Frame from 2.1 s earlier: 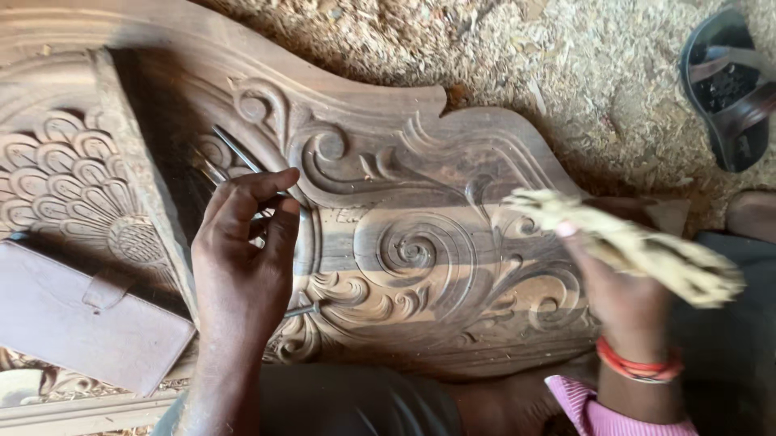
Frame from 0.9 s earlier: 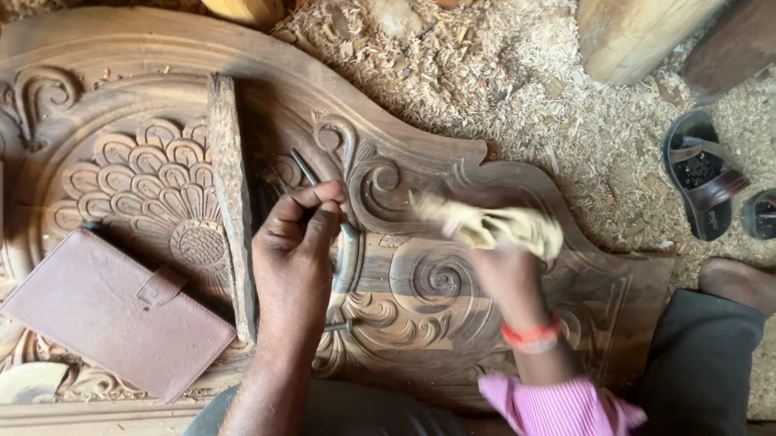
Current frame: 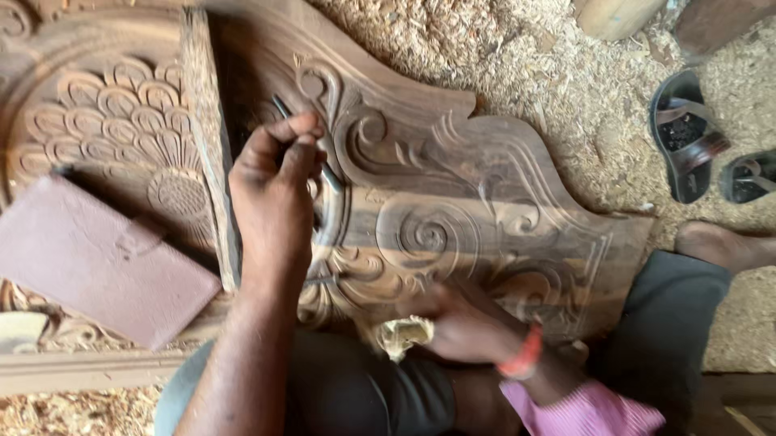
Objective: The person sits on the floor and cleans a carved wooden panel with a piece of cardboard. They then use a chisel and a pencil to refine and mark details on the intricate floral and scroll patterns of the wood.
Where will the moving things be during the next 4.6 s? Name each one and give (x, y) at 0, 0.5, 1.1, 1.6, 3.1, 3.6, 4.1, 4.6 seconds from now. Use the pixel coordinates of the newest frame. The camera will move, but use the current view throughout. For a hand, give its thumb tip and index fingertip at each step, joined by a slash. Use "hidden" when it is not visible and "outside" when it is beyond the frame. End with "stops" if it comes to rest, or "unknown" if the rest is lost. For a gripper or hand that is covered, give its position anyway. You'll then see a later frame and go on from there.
torn cardboard piece: (405, 334) (512, 297) (562, 261) (270, 161) (122, 157) stops
wooden mallet stick: (211, 145) (211, 145) (211, 145) (211, 145) (661, 354) (613, 332) (603, 331) (534, 296)
thin metal chisel: hidden hidden hidden hidden (323, 247) (391, 258) (396, 249) (377, 237)
left hand: (307, 138)/(313, 125) (340, 147)/(344, 132) (479, 318)/(461, 275) (262, 198)/(250, 212) (305, 214)/(311, 208) (410, 269)/(406, 263) (416, 255)/(415, 251) (394, 237)/(392, 232)
right hand: (401, 331)/(387, 321) (543, 315)/(541, 315) (554, 293)/(546, 275) (425, 254)/(424, 238) (582, 346)/(596, 308) (556, 329)/(566, 305) (558, 335)/(555, 314) (509, 313)/(523, 268)

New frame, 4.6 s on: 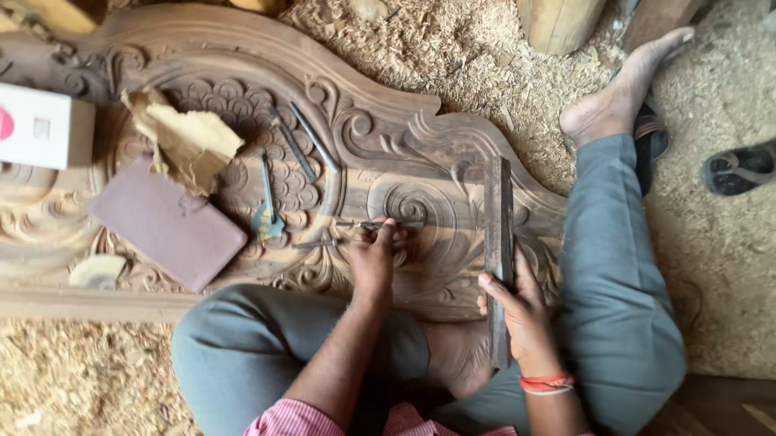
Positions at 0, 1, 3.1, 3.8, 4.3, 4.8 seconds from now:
wooden mallet stick: (500, 258) (493, 255) (471, 177) stops
thin metal chisel: (376, 224) (365, 187) hidden (289, 177) (329, 172) hidden
silver-blue pencil: (268, 188) (268, 188) (263, 182) (388, 132) (456, 162) (416, 132)
left hand: (390, 223)/(389, 220) (387, 182)/(384, 178) (241, 212)/(261, 196) (295, 173)/(316, 168) (336, 186)/(356, 180) (388, 253)/(378, 262)
right hand: (485, 280)/(500, 245) (484, 274)/(499, 235) (379, 195)/(365, 172) (380, 145)/(385, 135) (439, 165)/(441, 154) (390, 130)/(389, 123)

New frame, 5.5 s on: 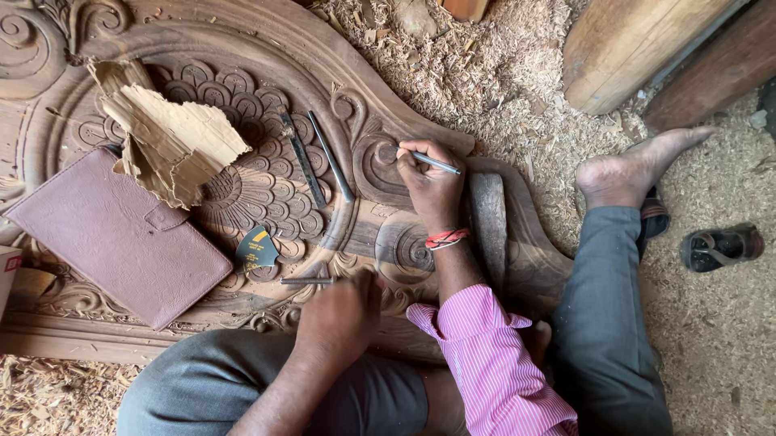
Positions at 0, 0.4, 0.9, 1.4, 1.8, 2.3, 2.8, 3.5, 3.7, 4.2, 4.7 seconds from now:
thin metal chisel: hidden (328, 197) (340, 205) (351, 207) (354, 207) (357, 207) stops
left hand: (377, 285)/(364, 290) (343, 227)/(332, 223) (339, 228)/(331, 228) (346, 230)/(335, 230) (347, 231)/(335, 231) (347, 231)/(337, 231) (348, 232)/(340, 230) (349, 232)/(344, 232) stops

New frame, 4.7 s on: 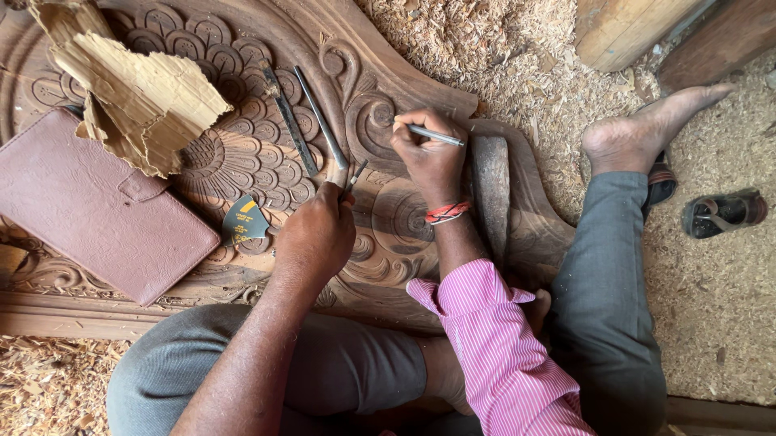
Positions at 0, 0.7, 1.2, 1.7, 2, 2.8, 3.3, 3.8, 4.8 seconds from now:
thin metal chisel: (353, 179) (355, 180) (354, 181) (336, 169) (321, 193) stops
silver-blue pencil: (432, 133) (433, 133) (429, 128) (418, 113) (392, 77) (397, 81) (394, 82) (392, 76) (398, 78)
left hand: (344, 203)/(340, 202) (344, 202)/(340, 203) (344, 202)/(340, 202) (330, 185)/(317, 182) (323, 211)/(314, 192) (388, 233)/(365, 244) (396, 241)/(373, 249) stops
right hand: (402, 125)/(400, 119) (403, 124)/(403, 119) (401, 118)/(401, 108) (389, 100)/(384, 90) (360, 71)/(360, 64) (367, 76)/(366, 72) (363, 77)/(361, 74) (361, 73)/(361, 63) (368, 77)/(366, 72)

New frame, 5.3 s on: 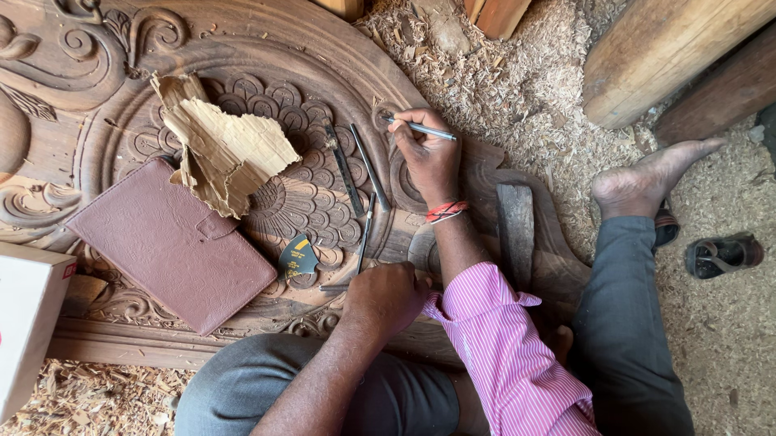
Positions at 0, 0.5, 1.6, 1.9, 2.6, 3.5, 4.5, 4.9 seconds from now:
wooden mallet stick: (515, 236) (515, 236) (556, 243) (564, 237) stops
silver-blue pencil: (424, 128) (488, 185) (579, 237) (494, 188) (478, 173) (474, 183) (492, 200) (486, 191)
left hand: (426, 280)/(404, 284) (413, 278)/(394, 282) (401, 304)/(395, 302) (413, 311)/(408, 308) (426, 319)/(426, 313) (430, 331)/(414, 319) stops
right hand: (398, 127)/(398, 120) (474, 173)/(468, 160) (553, 221)/(573, 207) (477, 179)/(464, 172) (451, 174)/(450, 172) (448, 182)/(448, 176) (466, 190)/(467, 184) (461, 185)/(462, 180)

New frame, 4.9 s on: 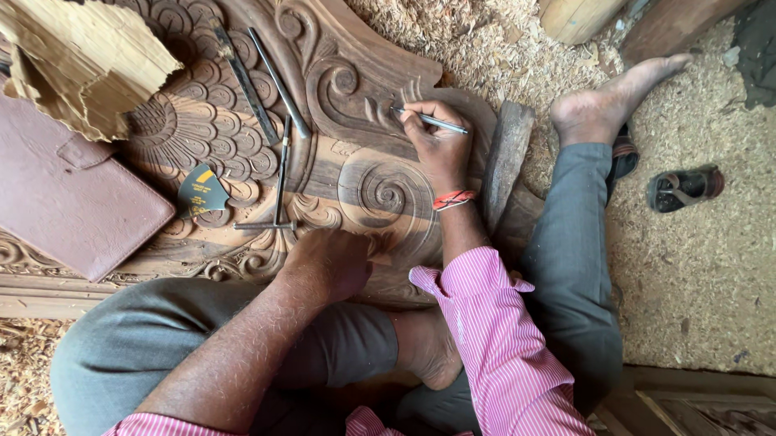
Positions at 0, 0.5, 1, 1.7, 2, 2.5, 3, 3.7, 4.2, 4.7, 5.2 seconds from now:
silver-blue pencil: (434, 120) (440, 129) (460, 130) (460, 124) (459, 124) (438, 121) (431, 121) (431, 122) (433, 124) (437, 126) (440, 127)
left hand: (369, 269)/(358, 257) (367, 267)/(358, 256) (381, 249)/(382, 241) (377, 242)/(371, 237) (379, 240)/(372, 234) (368, 257)/(360, 251) (366, 269)/(355, 262) stops
right hand: (407, 115)/(407, 109) (414, 126)/(413, 123) (428, 129)/(429, 127) (430, 123)/(431, 124) (430, 123)/(431, 123) (411, 119)/(411, 111) (402, 121)/(401, 113) (403, 124)/(400, 115) (405, 125)/(402, 118) (409, 128)/(407, 124) (412, 129)/(411, 127)

